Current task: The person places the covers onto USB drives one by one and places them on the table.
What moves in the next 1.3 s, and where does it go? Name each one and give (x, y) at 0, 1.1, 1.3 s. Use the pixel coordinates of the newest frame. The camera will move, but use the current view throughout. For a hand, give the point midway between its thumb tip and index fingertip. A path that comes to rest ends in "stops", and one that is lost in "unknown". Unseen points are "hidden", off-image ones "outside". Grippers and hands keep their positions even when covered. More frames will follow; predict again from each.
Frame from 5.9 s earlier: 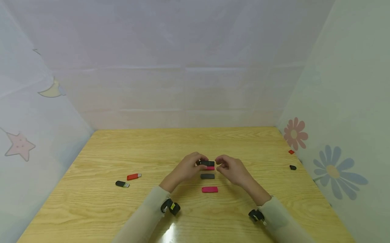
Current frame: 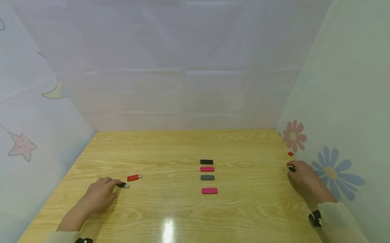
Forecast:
left hand: (122, 191) (126, 187) (129, 185)

